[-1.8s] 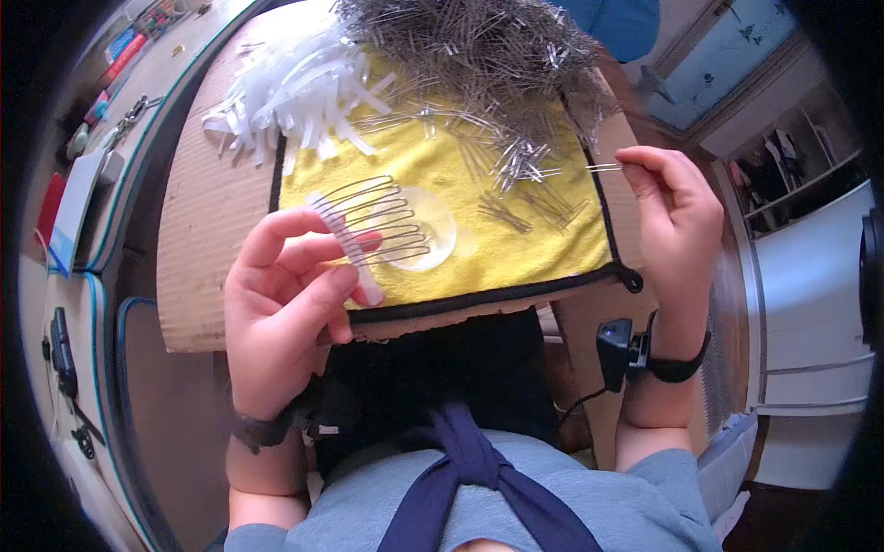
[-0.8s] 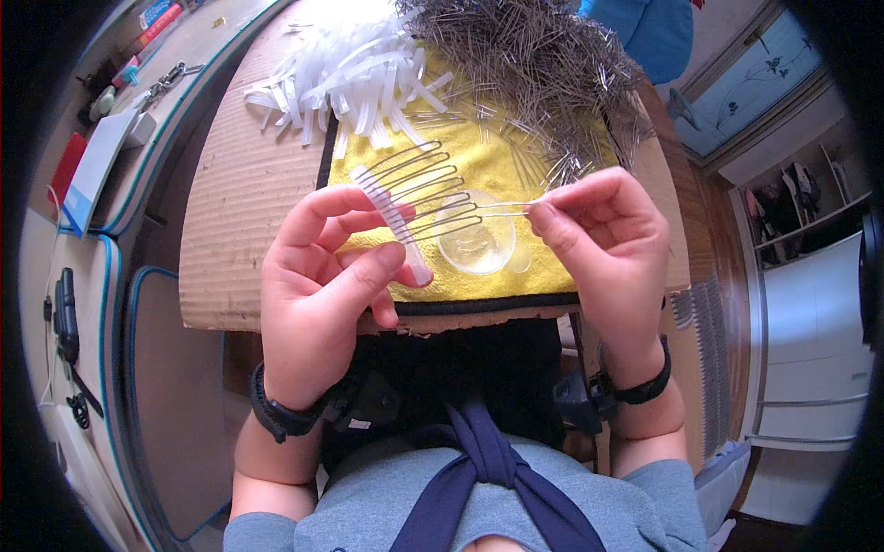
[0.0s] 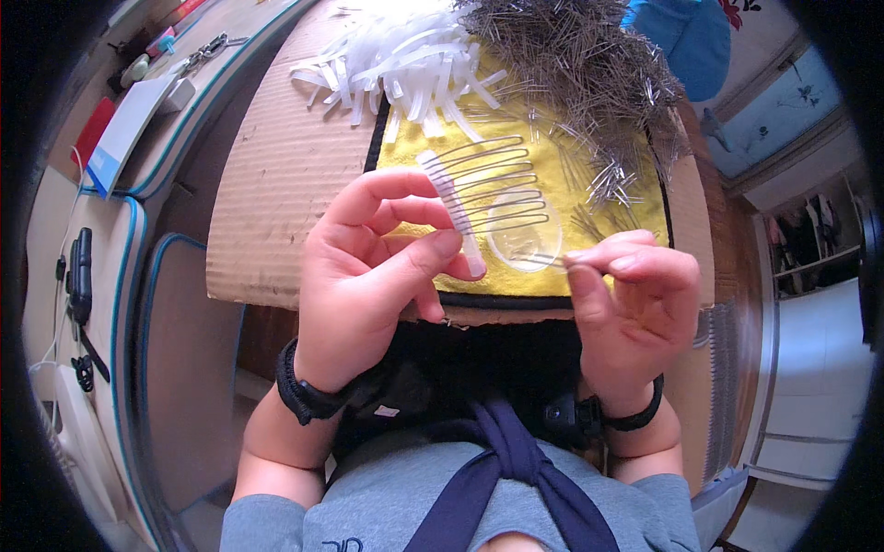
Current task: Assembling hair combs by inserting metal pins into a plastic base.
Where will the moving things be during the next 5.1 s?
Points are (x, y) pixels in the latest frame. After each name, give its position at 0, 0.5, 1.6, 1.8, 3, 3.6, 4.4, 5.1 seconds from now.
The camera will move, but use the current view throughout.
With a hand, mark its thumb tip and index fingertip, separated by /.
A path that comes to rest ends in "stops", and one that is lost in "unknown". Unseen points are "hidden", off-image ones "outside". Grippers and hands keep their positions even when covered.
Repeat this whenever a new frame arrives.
white plastic comb base with metal teeth: (456, 213) (461, 222) (440, 227) (440, 226) (459, 224) (469, 231) (434, 207) (458, 215)
U-shaped metal pin: (539, 261) (506, 257) (483, 254) (484, 253) (511, 249) (517, 261) (491, 219) (516, 237)
U-shaped metal pin: hidden hidden (631, 239) (652, 239) (547, 233) (548, 241) (567, 220) (518, 261)
left hand: (441, 232)/(429, 173) (452, 246)/(441, 187) (430, 244)/(424, 188) (431, 245)/(422, 189) (451, 242)/(441, 191) (462, 251)/(454, 200) (423, 232)/(410, 175) (444, 240)/(429, 178)
right hand: (567, 273)/(616, 259) (544, 270)/(580, 257) (656, 249)/(658, 234) (679, 246)/(678, 236) (571, 227)/(598, 206) (570, 234)/(593, 212) (602, 233)/(642, 218) (554, 276)/(607, 266)

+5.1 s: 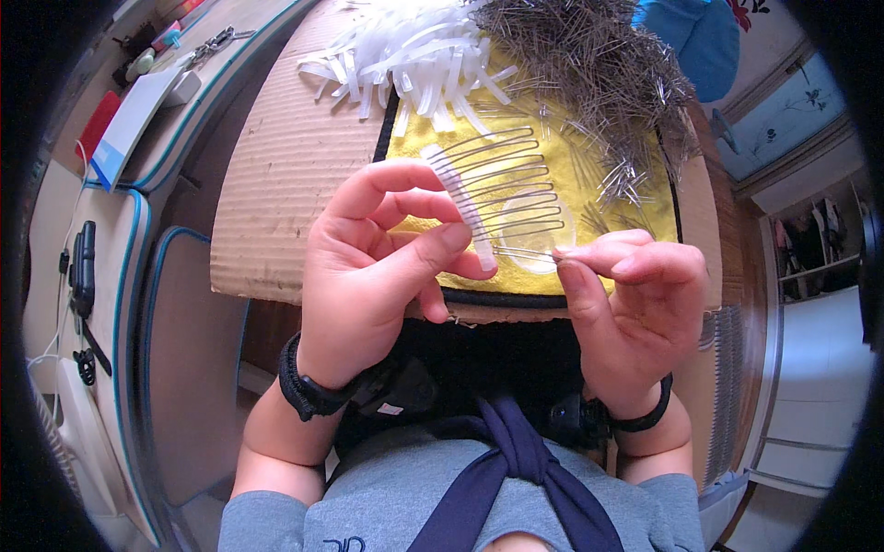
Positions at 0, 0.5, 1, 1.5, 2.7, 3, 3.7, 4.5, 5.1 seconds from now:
white plastic comb base with metal teeth: (466, 206) (469, 210) (470, 216) (447, 217) (476, 220) (455, 205) (459, 205) (463, 211) (472, 218)
U-shaped metal pin: (525, 229) (527, 235) (525, 242) (493, 237) (524, 248) (507, 224) (517, 225) (521, 233) (524, 242)
U-shaped metal pin: (526, 254) (522, 256) (518, 263) (495, 250) (525, 260) (511, 237) (520, 237) (525, 245) (526, 254)
U-shaped metal pin: hidden hidden hidden hidden (556, 245) (556, 232) (524, 268) (516, 264) (529, 267)
left hand: (452, 231)/(436, 168) (456, 234)/(438, 176) (459, 239)/(442, 186) (437, 231)/(424, 177) (469, 232)/(454, 187) (451, 226)/(438, 169) (445, 228)/(425, 160) (457, 232)/(439, 178) (460, 242)/(447, 182)
right hand: (563, 270)/(617, 261) (559, 272)/(605, 257) (557, 271)/(603, 246) (688, 240)/(687, 235) (596, 263)/(580, 239) (601, 236)/(595, 228) (569, 283)/(603, 260) (560, 276)/(586, 265) (544, 293)/(597, 207)

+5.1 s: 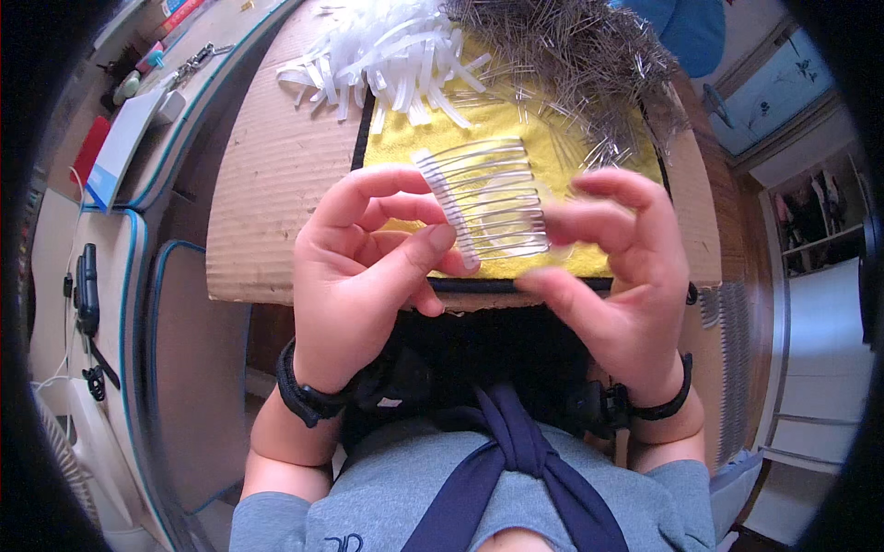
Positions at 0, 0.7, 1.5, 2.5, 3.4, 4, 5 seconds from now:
white plastic comb base with metal teeth: (449, 208) (536, 277) (743, 297) (705, 323) hidden hidden hidden
white plastic comb base strip: hidden hidden hidden hidden (253, 271) (446, 215) (469, 247)
U-shaped metal pin: hidden hidden hidden hidden hidden (608, 208) (533, 232)
left hand: (438, 233)/(422, 175) (510, 294)/(512, 227) (351, 186)/(363, 160) (274, 49)/(278, 44) (247, 246)/(236, 236) (443, 207)/(445, 182) (462, 251)/(469, 219)
right hand: (528, 279)/(576, 187) (605, 496)/(618, 147) (729, 348)/(747, 245) (695, 330)/(717, 318) (711, 256)/(715, 240) (634, 218)/(633, 209) (580, 253)/(562, 226)

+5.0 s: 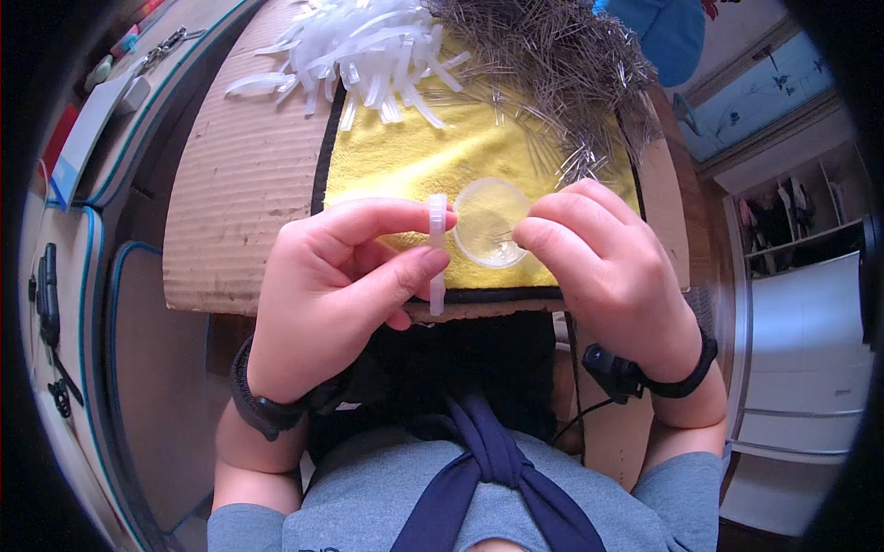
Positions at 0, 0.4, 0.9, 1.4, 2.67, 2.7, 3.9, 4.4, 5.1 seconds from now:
U-shaped metal pin: (506, 237) (480, 231) (524, 203) (536, 207) (478, 232) (481, 231) (460, 196) (472, 200) (487, 211)
U-shaped metal pin: hidden hidden hidden hidden hidden hidden (563, 217) (513, 236) (502, 222)
left hand: (431, 257)/(438, 222) (429, 253)/(432, 221) (421, 240)/(432, 190) (434, 242)/(439, 199) (431, 261)/(444, 214) (431, 262)/(444, 214) (410, 238)/(414, 200) (416, 240)/(418, 199) (426, 244)/(428, 203)
right hand: (554, 260)/(537, 232) (533, 250)/(518, 226) (553, 216)/(561, 193) (565, 228)/(601, 210) (521, 251)/(576, 223) (521, 251)/(577, 221) (594, 235)/(592, 225) (564, 262)/(557, 236) (526, 270)/(517, 236)

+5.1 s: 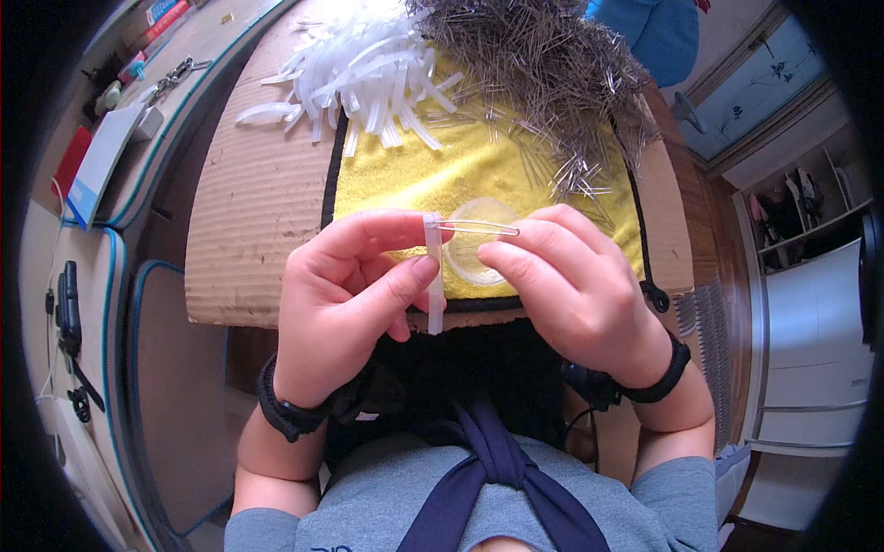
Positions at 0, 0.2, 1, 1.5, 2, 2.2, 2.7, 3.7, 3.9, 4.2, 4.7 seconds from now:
white plastic comb base strip: (435, 272) (428, 266) (429, 265) (431, 268) (420, 260) (422, 262) (428, 268) (426, 263) (416, 255) (423, 258) (424, 259)
U-shaped metal pin: (479, 228) (467, 214) (473, 210) (477, 220) (459, 208) (461, 209) (472, 221) (465, 210) (448, 193) (456, 195) (461, 200)
U-shaped metal pin: (494, 237) (491, 233) (472, 238) (462, 236) (460, 222) (461, 223) (472, 235) (467, 222) (451, 208) (460, 209) (463, 215)
U-shaped metal pin: hidden hidden hidden hidden hidden (567, 234) (508, 251) (500, 232) (521, 224) (513, 246) (455, 233)
left hand: (423, 261)/(425, 222) (414, 257)/(418, 217) (417, 259)/(423, 215) (418, 264)/(422, 218) (409, 256)/(409, 212) (407, 255)/(409, 211) (416, 265)/(418, 217) (415, 258)/(415, 211) (402, 247)/(401, 201) (410, 256)/(410, 212) (411, 259)/(413, 218)
right hand: (520, 281)/(509, 249) (538, 253)/(531, 230) (516, 256)/(544, 245) (504, 253)/(544, 229) (577, 252)/(583, 241) (582, 248)/(582, 241) (550, 259)/(544, 238) (538, 241)/(537, 227) (552, 233)/(563, 210) (544, 257)/(576, 237) (492, 251)/(525, 239)

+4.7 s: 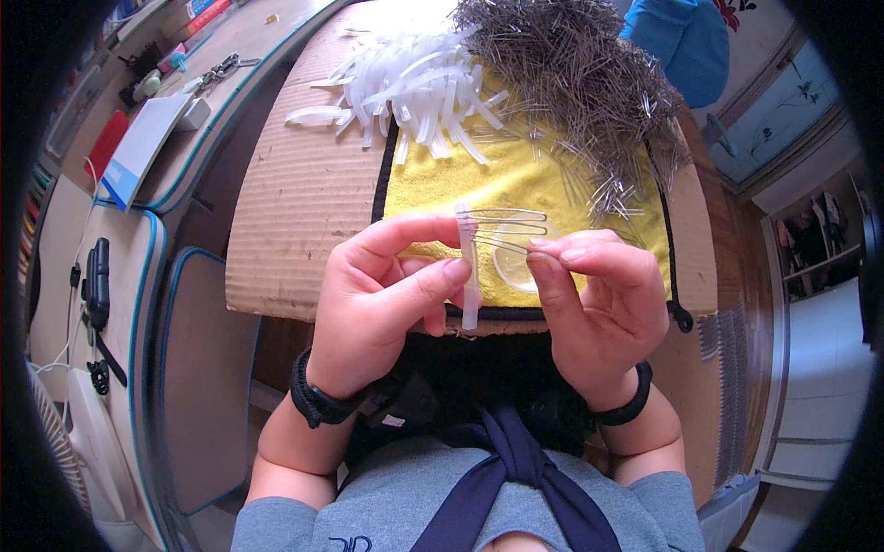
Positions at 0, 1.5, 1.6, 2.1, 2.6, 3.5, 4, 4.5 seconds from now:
U-shaped metal pin: (508, 214) (479, 213) (482, 217) (495, 218) (498, 221) (509, 224) (517, 227) (521, 229)
U-shaped metal pin: (510, 228) (482, 226) (485, 230) (497, 231) (499, 234) (510, 237) (516, 239) (520, 241)
U-shaped metal pin: (503, 244) (484, 239) (488, 243) (498, 243) (500, 245) (509, 249) (515, 251) (518, 252)
U-shaped metal pin: hidden (616, 238) (611, 242) (640, 231) (621, 241) (553, 251) (556, 257) hidden
left hand: (459, 266)/(461, 227) (440, 256)/(440, 217) (441, 260)/(441, 221) (448, 262)/(447, 221) (448, 264)/(451, 223) (455, 268)/(458, 226) (463, 269)/(464, 229) (465, 270)/(467, 230)
right hand: (535, 263)/(567, 254) (639, 249)/(641, 240) (637, 250)/(640, 240) (662, 238)/(662, 229) (654, 238)/(653, 230) (584, 250)/(584, 236) (576, 265)/(579, 248) (585, 279)/(578, 249)

